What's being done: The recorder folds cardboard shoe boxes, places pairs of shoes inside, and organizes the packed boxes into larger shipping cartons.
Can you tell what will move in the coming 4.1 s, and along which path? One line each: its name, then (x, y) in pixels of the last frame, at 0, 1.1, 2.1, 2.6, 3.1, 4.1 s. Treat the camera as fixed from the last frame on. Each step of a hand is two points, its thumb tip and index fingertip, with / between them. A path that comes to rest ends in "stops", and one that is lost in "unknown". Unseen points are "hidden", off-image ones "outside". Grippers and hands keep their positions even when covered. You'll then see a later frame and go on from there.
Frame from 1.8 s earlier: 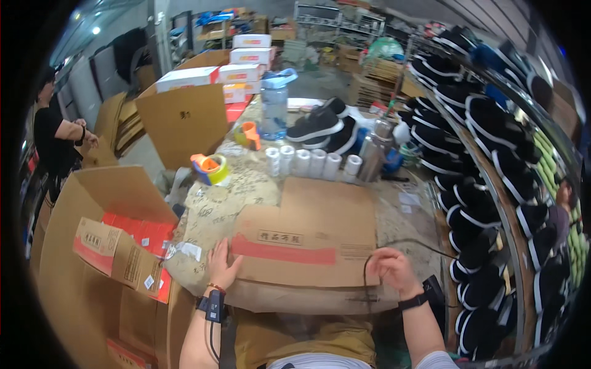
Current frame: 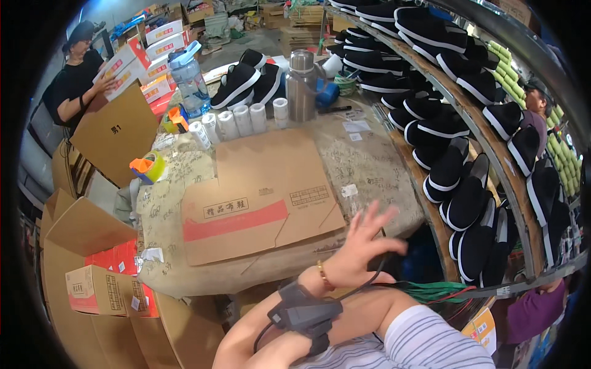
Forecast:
brown shoe box with red stripe: (259, 198) (259, 198) (259, 198) (259, 198) (259, 198) (237, 195)
left hand: (390, 273)/(399, 246) (370, 316)/(370, 309) (341, 233)/(330, 215) (289, 223)/(275, 200) (216, 206)/(220, 196) (172, 260)/(146, 227)
right hand: outside (355, 177)/(351, 173) (255, 165)/(253, 165) (245, 272)/(245, 249) (233, 305)/(229, 281) (306, 237)/(324, 201)

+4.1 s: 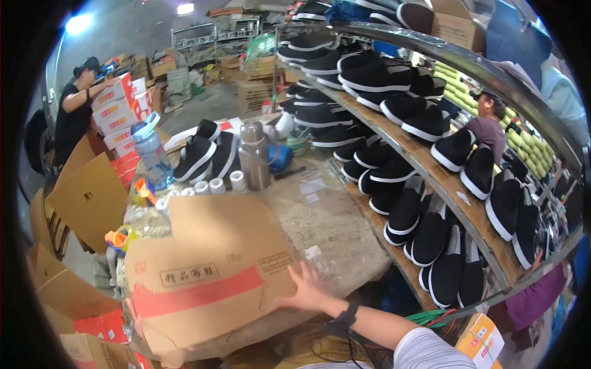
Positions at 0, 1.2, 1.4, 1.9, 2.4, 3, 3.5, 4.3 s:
brown shoe box with red stripe: (211, 272) (236, 268) (228, 273) (221, 270) (221, 272) (213, 279) (213, 279) (218, 285)
black shoe with white sole edge: hidden hidden hidden (382, 173) (340, 209) (291, 274) (234, 285) hidden
black shoe with white sole edge: hidden hidden hidden (383, 155) (360, 183) (345, 249) (288, 256) hidden
left hand: (163, 335)/(136, 307) (192, 284)/(175, 264) (167, 282)/(152, 260) (205, 290)/(192, 265) (206, 285)/(194, 264) (271, 303)/(265, 282) (214, 308)/(215, 299) (166, 313)/(166, 299)
right hand: (281, 300)/(292, 265) (261, 245)/(250, 213) (257, 235)/(254, 208) (385, 156)/(400, 146) (363, 170)/(349, 172) (325, 255)/(308, 255) (267, 261)/(254, 253) (264, 241)/(259, 216)

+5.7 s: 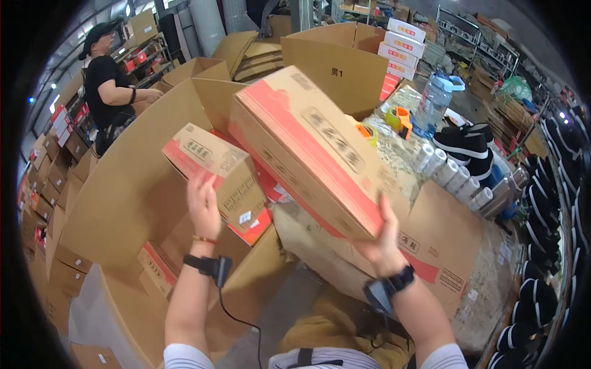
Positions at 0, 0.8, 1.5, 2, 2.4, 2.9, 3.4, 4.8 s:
brown shoe box with red stripe: (314, 155) (260, 152) stops
brown shoe box with red stripe: (439, 244) (439, 244) (439, 244) (446, 256) (444, 258) (482, 275) (465, 240) (450, 233)
left hand: (214, 188)/(210, 175) (247, 194)/(241, 179) (436, 336)/(426, 344) (379, 259)/(380, 236) (362, 232)/(354, 209) (429, 219)/(428, 203) (422, 227)/(419, 178) (409, 252)/(417, 232)
right hand: (385, 194)/(355, 191) (425, 241)/(416, 240) (456, 272)/(461, 263) (449, 300)/(463, 291) (448, 308)/(464, 294) (511, 309)/(509, 292) (465, 249)/(471, 239) (549, 296)/(551, 296)

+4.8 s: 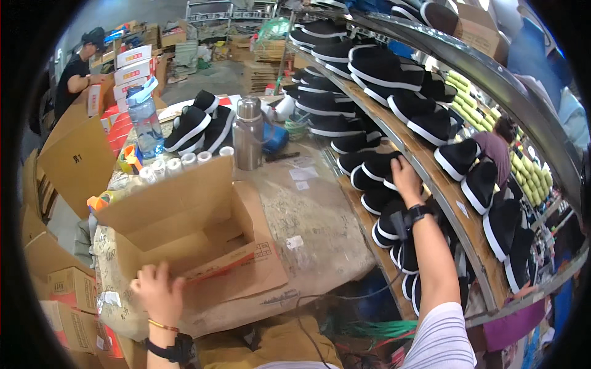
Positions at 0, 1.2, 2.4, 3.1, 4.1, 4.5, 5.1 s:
brown shoe box with red stripe: (189, 235) (166, 238) (193, 244) (193, 261) hidden hidden hidden
black shoe with white sole edge: (371, 180) (219, 220) (206, 277) hidden hidden hidden hidden
black shoe with white sole edge: (383, 167) (300, 250) (193, 247) hidden hidden hidden hidden
left hand: (177, 281)/(162, 263) (185, 269)/(170, 243) (162, 265)/(127, 239) (185, 299)/(170, 249) unknown
right hand: (393, 162)/(397, 159) (297, 240)/(272, 240) (249, 227)/(253, 205) (243, 273)/(211, 231) (166, 309)/(155, 294) (186, 248)/(183, 248) (188, 242)/(186, 246)

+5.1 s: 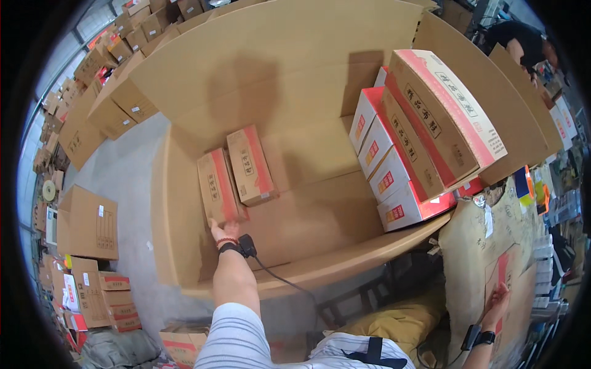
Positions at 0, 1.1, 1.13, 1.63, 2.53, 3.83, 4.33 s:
brown shoe box with red stripe: (220, 187) (257, 211) stops
brown shoe box with red stripe: (510, 295) (510, 295) (510, 295) (510, 295) (510, 295) (495, 296) (513, 313)
left hand: (211, 214)/(227, 216) (496, 309)/(503, 309) (497, 307)/(503, 306) (504, 319)/(507, 313) outside (483, 271)/(492, 248) (524, 356)/(553, 318)
right hand: (513, 292)/(505, 285) (471, 331)/(465, 326) (473, 331)/(466, 326) (510, 345)/(505, 345) (505, 332)/(506, 332) (476, 354)/(490, 354) outside/(495, 367)

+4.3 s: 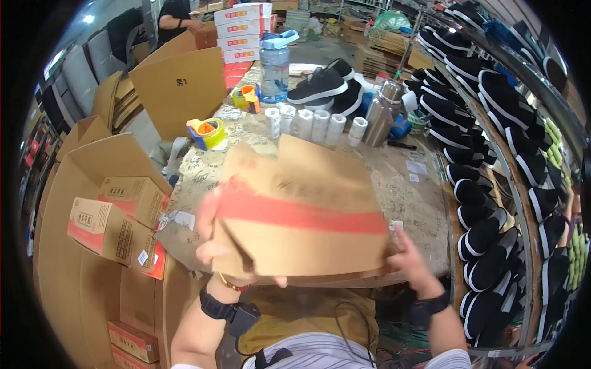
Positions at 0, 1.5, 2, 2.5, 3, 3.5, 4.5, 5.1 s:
brown shoe box with red stripe: (300, 212) (322, 219) (306, 220) (286, 176) (269, 195) (269, 195) (310, 196) (311, 210)
black shoe with white sole edge: hidden (476, 216) (476, 216) (451, 280) (348, 206) (312, 214) (313, 229) hidden
black shoe with white sole edge: hidden (481, 197) (481, 197) (460, 228) (417, 218) (394, 213) (310, 197) hidden
left hand: (281, 280)/(227, 220) (271, 211)/(275, 173) (284, 232)/(283, 202) (268, 227)/(273, 208) (323, 236)/(314, 204) (274, 218)/(283, 204) (267, 199)/(248, 179) (281, 247)/(287, 193)
right hand: (390, 256)/(393, 229) (364, 201)/(377, 176) (477, 218)/(489, 210) (472, 227)/(469, 235) (418, 235)/(404, 220) (404, 222)/(374, 204) (366, 193)/(371, 188) (354, 236)/(334, 184)

